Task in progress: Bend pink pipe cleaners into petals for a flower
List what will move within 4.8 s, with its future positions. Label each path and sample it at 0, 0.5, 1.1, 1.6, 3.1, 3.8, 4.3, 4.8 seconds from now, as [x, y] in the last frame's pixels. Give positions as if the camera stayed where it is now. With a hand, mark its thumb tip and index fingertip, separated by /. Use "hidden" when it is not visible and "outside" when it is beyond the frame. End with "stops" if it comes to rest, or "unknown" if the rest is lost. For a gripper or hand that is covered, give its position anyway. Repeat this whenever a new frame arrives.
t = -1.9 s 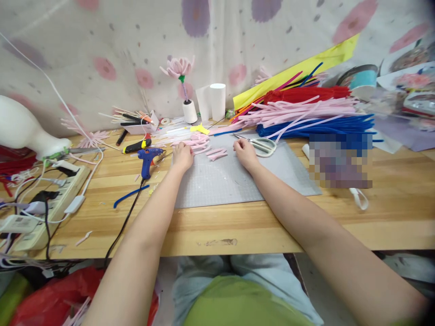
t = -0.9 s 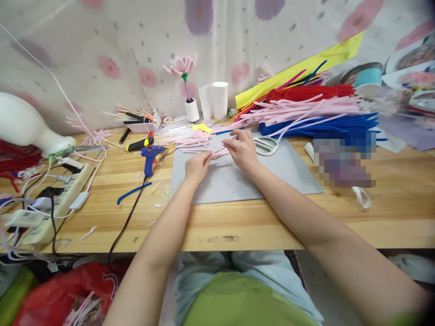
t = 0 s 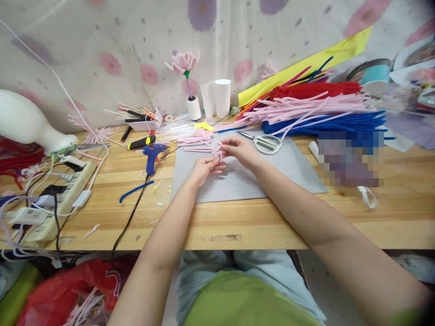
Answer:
pink pipe cleaner: [217, 150] [217, 151] [219, 152] [224, 154] [227, 157] [223, 156] stops
pink pipe cleaner: hidden hidden hidden hidden [197, 150] [197, 150] [200, 149] [215, 149]
left hand: [222, 158]/[223, 160] [223, 160]/[225, 162] [225, 162]/[226, 164] [228, 165]/[229, 168] [231, 164]/[229, 166] [219, 161]/[219, 165] [202, 155]/[201, 150] [206, 152]/[206, 152]
right hand: [220, 147]/[220, 145] [220, 148]/[219, 145] [224, 145]/[217, 146] [223, 145]/[220, 147] [225, 145]/[231, 145] [236, 136]/[236, 138] [236, 141]/[235, 142] [228, 142]/[225, 142]

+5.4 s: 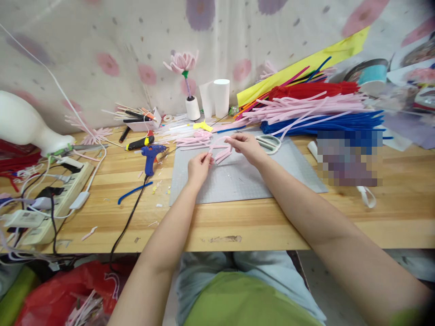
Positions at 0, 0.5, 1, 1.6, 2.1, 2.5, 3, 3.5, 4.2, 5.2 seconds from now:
pink pipe cleaner: [217, 145] [217, 148] [218, 148] [221, 151] [225, 152] [226, 156] [227, 156] [229, 156] [219, 146] [221, 153]
left hand: [211, 155]/[215, 155] [223, 158]/[225, 160] [226, 160]/[227, 163] [227, 162]/[228, 165] [227, 160]/[228, 164] [230, 162]/[230, 166] [230, 162]/[231, 166] [232, 163]/[232, 167] [218, 155]/[220, 159] [193, 147]/[194, 146]
right hand: [226, 139]/[226, 144] [219, 149]/[224, 153] [219, 149]/[223, 152] [226, 154]/[216, 153] [224, 146]/[222, 149] [225, 143]/[223, 147] [226, 142]/[228, 146] [229, 142]/[230, 146] [233, 136]/[233, 138] [236, 143]/[234, 139]

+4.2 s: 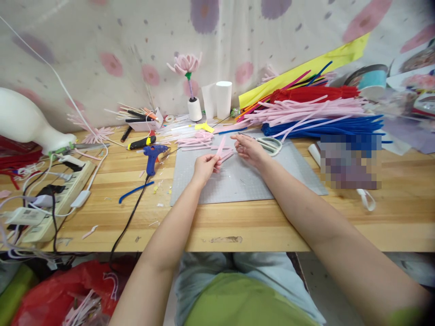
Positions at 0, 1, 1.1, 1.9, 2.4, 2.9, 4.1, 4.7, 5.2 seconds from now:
pink pipe cleaner: hidden [198, 142] [217, 146] [221, 153] [220, 150] [225, 155] stops
left hand: [219, 156]/[222, 160] [195, 147]/[195, 147] [207, 153]/[207, 153] [220, 158]/[220, 163] [220, 158]/[218, 158] [228, 161]/[224, 164] [229, 165]/[227, 165] [226, 163]/[227, 165] [223, 161]/[225, 164]
right hand: [234, 137]/[235, 140] [237, 144]/[236, 141] [232, 149]/[228, 142] [229, 149]/[228, 151] [222, 150]/[224, 153] [222, 143]/[226, 149] [223, 145]/[230, 148] [230, 146]/[225, 148] [228, 144]/[226, 147]

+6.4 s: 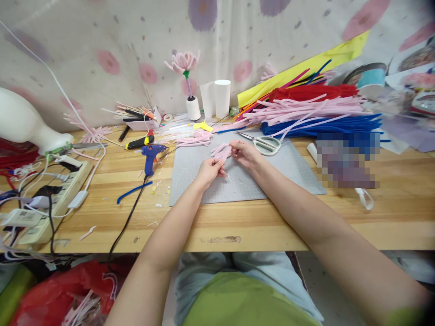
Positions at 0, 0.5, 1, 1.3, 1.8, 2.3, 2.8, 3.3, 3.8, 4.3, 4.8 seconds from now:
pink pipe cleaner: hidden hidden hidden hidden [198, 141] [204, 143] [219, 147] [219, 150] [220, 152] [220, 152] [225, 155]
left hand: [224, 161]/[225, 164] [225, 160]/[224, 163] [219, 158]/[219, 162] [218, 154]/[215, 158] [194, 147]/[194, 142] [199, 144]/[201, 143] [212, 155]/[214, 155] [221, 156]/[224, 158] [225, 158]/[226, 159] [225, 160]/[225, 163] [233, 163]/[229, 169]
right hand: [227, 144]/[234, 146] [227, 141]/[233, 146] [229, 140]/[232, 144] [236, 138]/[236, 142] [239, 141]/[235, 144] [233, 141]/[233, 142] [227, 144]/[229, 148] [218, 150]/[222, 154] [218, 151]/[223, 154] [218, 151]/[222, 155] [225, 145]/[218, 152]

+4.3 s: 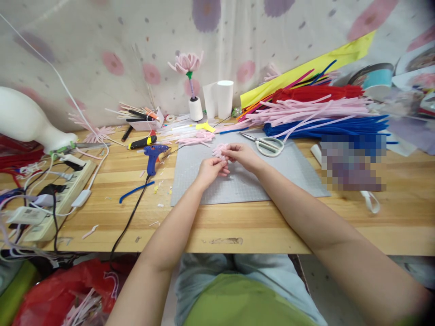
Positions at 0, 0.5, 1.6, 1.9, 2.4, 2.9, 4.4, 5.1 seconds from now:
pink pipe cleaner: [222, 153] [228, 156] [230, 156] [231, 156] [220, 147] [220, 148] hidden hidden
pink pipe cleaner: hidden hidden hidden hidden hidden [199, 141] [221, 149] [224, 150]
left hand: [228, 161]/[228, 164] [235, 164]/[232, 170] [233, 163]/[231, 167] [232, 164]/[231, 168] [218, 152]/[217, 159] [194, 145]/[192, 141] [214, 155]/[216, 154] [226, 158]/[229, 160]
right hand: [220, 152]/[224, 155] [228, 145]/[220, 153] [228, 145]/[230, 146] [231, 145]/[234, 145] [239, 138]/[238, 140] [240, 142]/[236, 142] [228, 149]/[230, 150] [225, 142]/[230, 145]

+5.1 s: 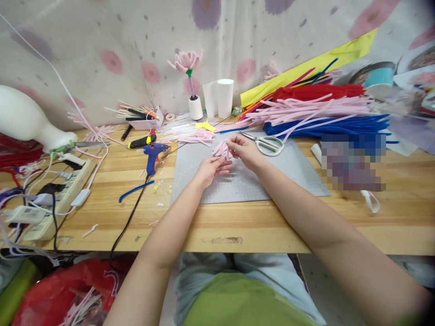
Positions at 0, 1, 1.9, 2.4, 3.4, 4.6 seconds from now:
pink pipe cleaner: [224, 149] [226, 155] [226, 152] [228, 153] stops
left hand: [226, 157]/[229, 159] [230, 165]/[226, 153] [233, 161]/[221, 156] [233, 162]/[221, 157] [237, 166]/[224, 160] [233, 160]/[231, 161]

